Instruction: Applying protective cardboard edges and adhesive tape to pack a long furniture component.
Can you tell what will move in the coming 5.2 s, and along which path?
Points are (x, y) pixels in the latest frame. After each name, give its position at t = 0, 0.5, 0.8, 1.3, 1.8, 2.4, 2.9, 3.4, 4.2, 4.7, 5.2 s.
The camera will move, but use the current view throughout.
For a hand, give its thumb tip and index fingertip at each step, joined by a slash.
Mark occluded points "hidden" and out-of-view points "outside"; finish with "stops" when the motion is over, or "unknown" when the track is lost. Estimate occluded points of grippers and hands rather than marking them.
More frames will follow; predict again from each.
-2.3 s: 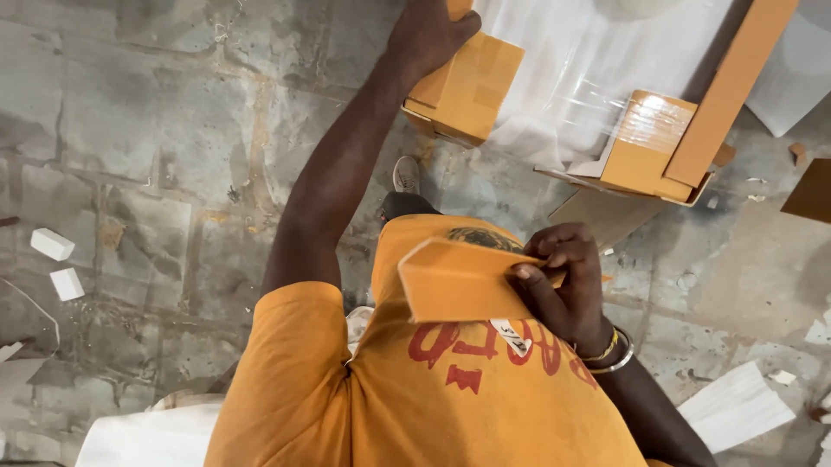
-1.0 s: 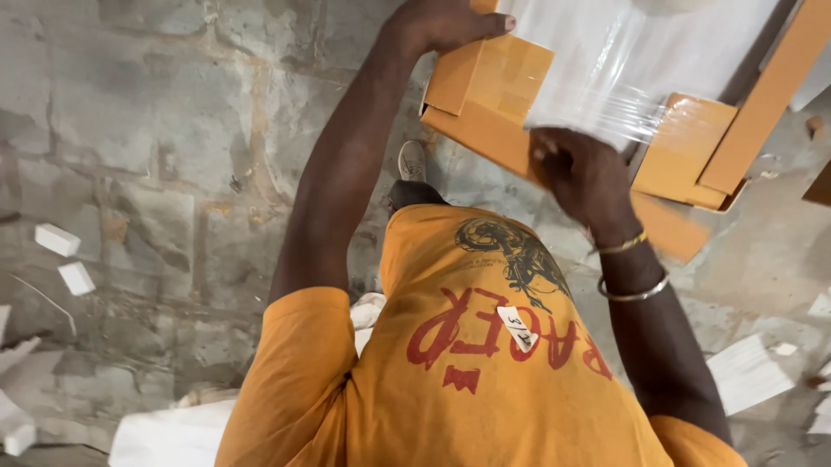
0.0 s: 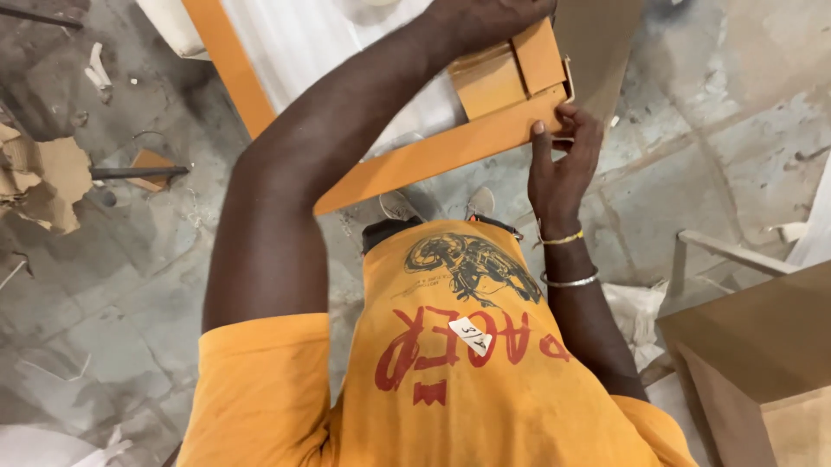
short orange cardboard edge protector: (441, 152) (435, 161) (428, 168) (425, 153) (388, 140) (369, 219) (351, 225) (283, 220) stops
roll of clear tape: hidden hidden hidden outside outside outside (297, 11) (280, 123) (295, 132) (306, 183) (254, 196)
long orange cardboard edge protector: hidden hidden hidden (484, 1) outside outside outside stops
long orange cardboard edge protector: (231, 65) (231, 65) (231, 65) (231, 65) (37, 122) (89, 196) (112, 207) (17, 266) stops
right hand: (536, 124)/(560, 108) (541, 100)/(554, 96) (561, 95)/(562, 75) (520, 84)/(526, 68) (445, 106)/(466, 83) (399, 187)/(419, 168) (201, 135)/(151, 99) (143, 211)/(118, 187) (127, 225)/(125, 225) (151, 279)/(137, 248) (113, 296)/(119, 286)

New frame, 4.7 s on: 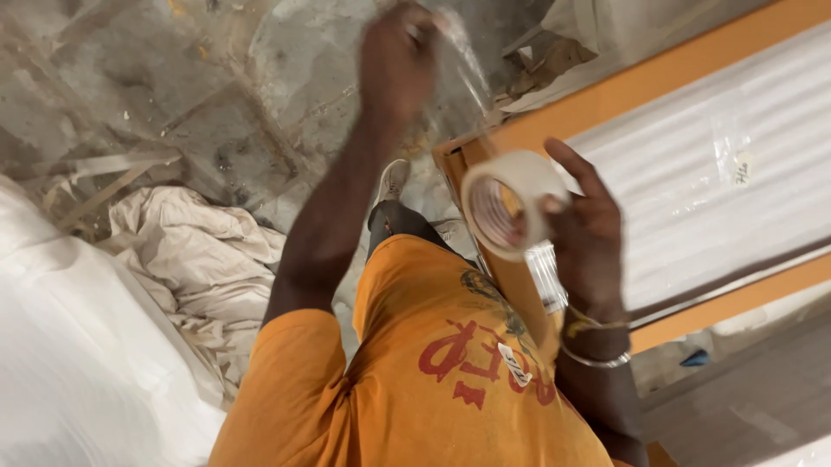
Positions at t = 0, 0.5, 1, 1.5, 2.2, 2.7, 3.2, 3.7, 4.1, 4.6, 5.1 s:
roll of clear tape: (513, 204) (506, 137) (516, 166) (489, 133) (506, 158) (549, 354) (562, 307) (548, 300) (548, 303) (547, 284) (549, 290)
left hand: (444, 38)/(444, 41) (442, 127)/(434, 138) (433, 113)/(460, 118) (456, 119)/(462, 100) (487, 58)/(519, 70) (495, 7)/(474, 44) (584, 278)/(634, 245) (577, 346)/(667, 325) (585, 331)/(664, 323) (580, 327)/(662, 315) (577, 325)/(632, 333)
right hand: (534, 196)/(556, 141) (501, 98)/(498, 74) (524, 139)/(528, 121) (544, 125)/(551, 104) (566, 182)/(555, 195) (597, 391)/(612, 373) (594, 343)/(605, 336) (628, 350)/(617, 353) (625, 357)/(615, 362) (613, 332)/(607, 331) (613, 346)/(611, 343)

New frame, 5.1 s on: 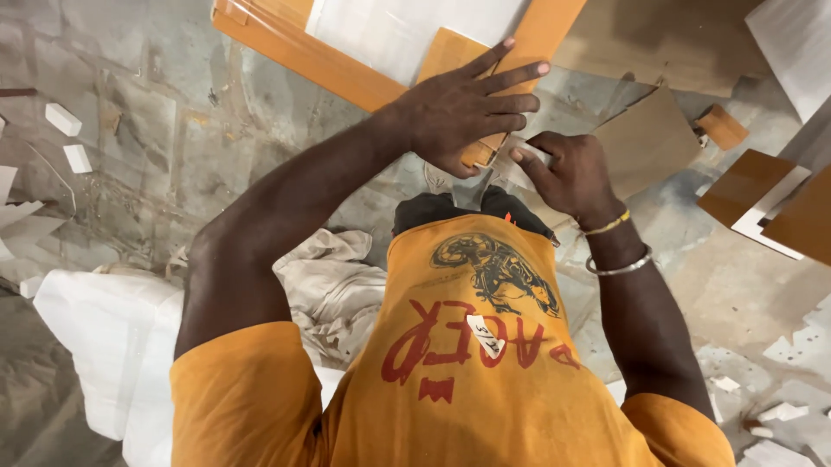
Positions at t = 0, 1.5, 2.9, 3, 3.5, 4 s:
roll of clear tape: (522, 158) hidden (563, 202) (541, 196) (322, 170) (210, 59)
left hand: (473, 166)/(517, 126) (501, 143)/(501, 140) (482, 176)/(485, 166) (472, 185)/(471, 180) (287, 162)/(326, 139) (218, 34)/(224, 29)
right hand: (513, 154)/(528, 153) (491, 151)/(494, 121) (549, 200)/(548, 191) (533, 198)/(531, 189) (322, 177)/(314, 161) (164, 80)/(174, 4)

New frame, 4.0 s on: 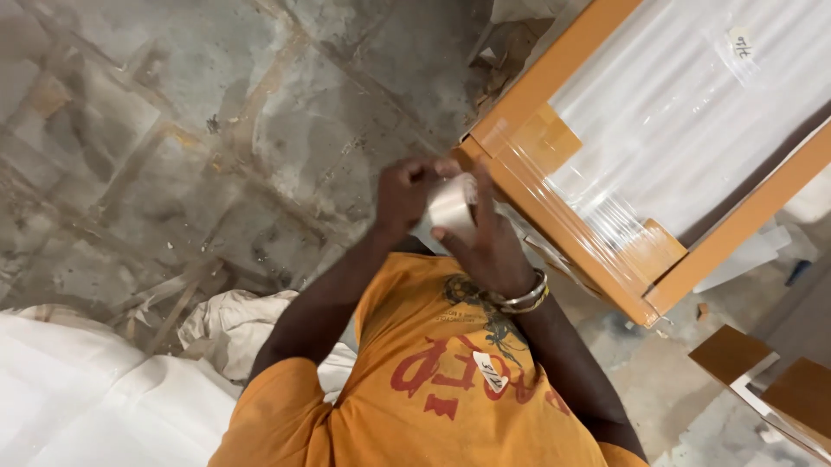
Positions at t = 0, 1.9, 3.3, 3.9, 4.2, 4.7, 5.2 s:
roll of clear tape: (453, 208) (402, 166) (406, 181) (399, 167) (408, 162) (508, 261) (644, 331)
left hand: (442, 170)/(446, 166) (523, 19)/(516, 23) (488, 112)/(472, 59) (447, 136)/(466, 128) (438, 145)/(480, 124) (438, 155)/(470, 135) (441, 159)/(470, 141)
right hand: (435, 234)/(467, 169) (365, 195)/(370, 185) (373, 202)/(370, 202) (369, 195)/(373, 183) (368, 186)/(376, 183) (470, 278)/(468, 262) (603, 339)/(596, 326)

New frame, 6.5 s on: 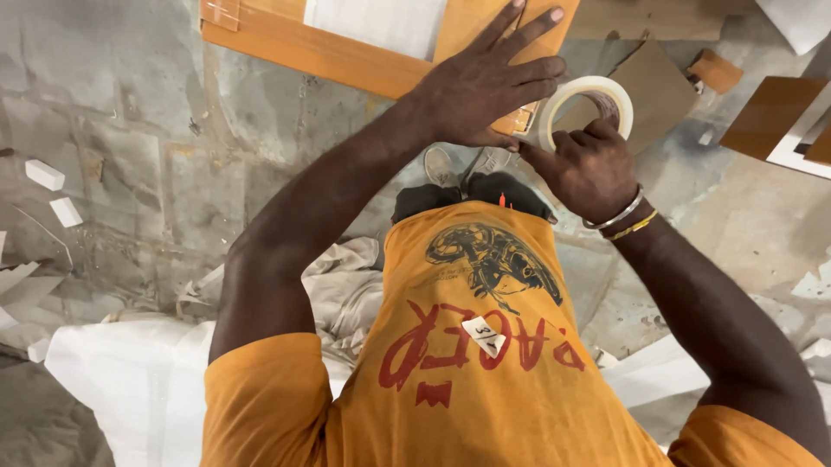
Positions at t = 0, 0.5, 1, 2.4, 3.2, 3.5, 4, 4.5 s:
short orange cardboard edge protector: (357, 65) (357, 65) (357, 65) (357, 65) (357, 65) (357, 65) (407, 97) (409, 99)
roll of clear tape: (586, 117) (556, 133) outside (533, 6) (531, 127) (547, 90) (587, 127) outside
long panel wrapped in white foam: (383, 23) (383, 23) (383, 23) (383, 23) (383, 23) (383, 23) outside outside
long orange cardboard edge protector: (548, 32) (548, 32) (548, 32) (548, 32) (548, 32) (548, 32) outside outside
long orange cardboard edge protector: (221, 13) (221, 13) (221, 13) (221, 13) (221, 13) (221, 13) outside outside
left hand: (510, 146)/(544, 84) (477, 165)/(517, 104) (488, 163)/(467, 142) outside (525, 5)/outside outside outside outside
right hand: (536, 158)/(522, 149) (540, 184)/(505, 155) (544, 47)/outside (533, 79)/(537, 48) (527, 148)/(516, 121) (541, 130)/(540, 82) (563, 156)/(584, 121) outside

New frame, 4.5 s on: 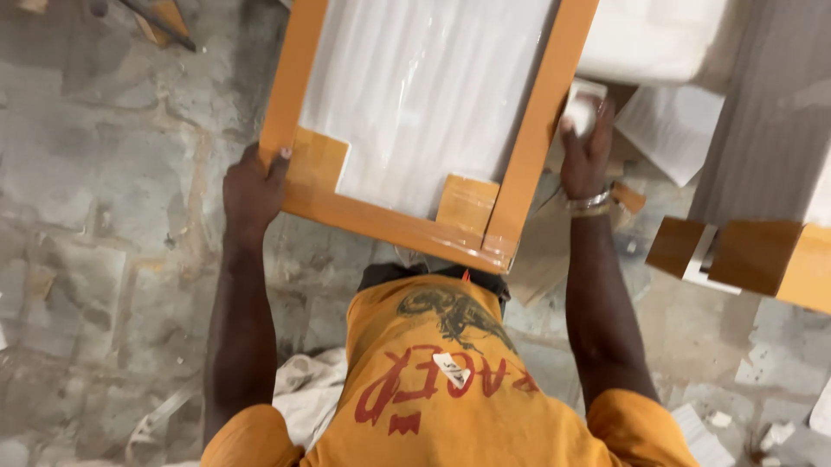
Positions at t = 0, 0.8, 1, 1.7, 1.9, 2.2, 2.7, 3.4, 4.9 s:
short orange cardboard edge protector: (383, 227) (383, 240) (383, 245) (375, 249) (374, 245) (374, 244) (371, 243) (379, 256) (384, 261)
roll of clear tape: (582, 108) (557, 154) (557, 148) (547, 145) (545, 142) (546, 143) (545, 141) (537, 147) outside
long panel wrapped in white foam: (422, 97) (401, 49) (398, 41) (398, 35) (398, 37) (398, 36) (403, 39) (401, 60) (390, 58)
long orange cardboard edge protector: (543, 117) (523, 8) outside outside outside outside outside outside outside
long orange cardboard edge protector: (293, 78) (313, 37) (314, 22) (317, 33) (316, 35) (318, 32) (311, 41) (315, 10) outside
left hand: (286, 149)/(272, 148) (282, 168)/(271, 142) (280, 171)/(270, 141) (277, 175)/(270, 141) (276, 172)/(269, 138) (277, 168)/(268, 136) (273, 167)/(268, 135) (313, 76)/(276, 42) (316, 56)/(274, 32)
right hand: (563, 124)/(575, 103) (537, 158)/(550, 138) (509, 147)/(519, 126) (491, 141)/(502, 125) (489, 138)/(500, 123) (490, 139)/(501, 123) (488, 139)/(499, 123) (484, 142)/(493, 131) outside

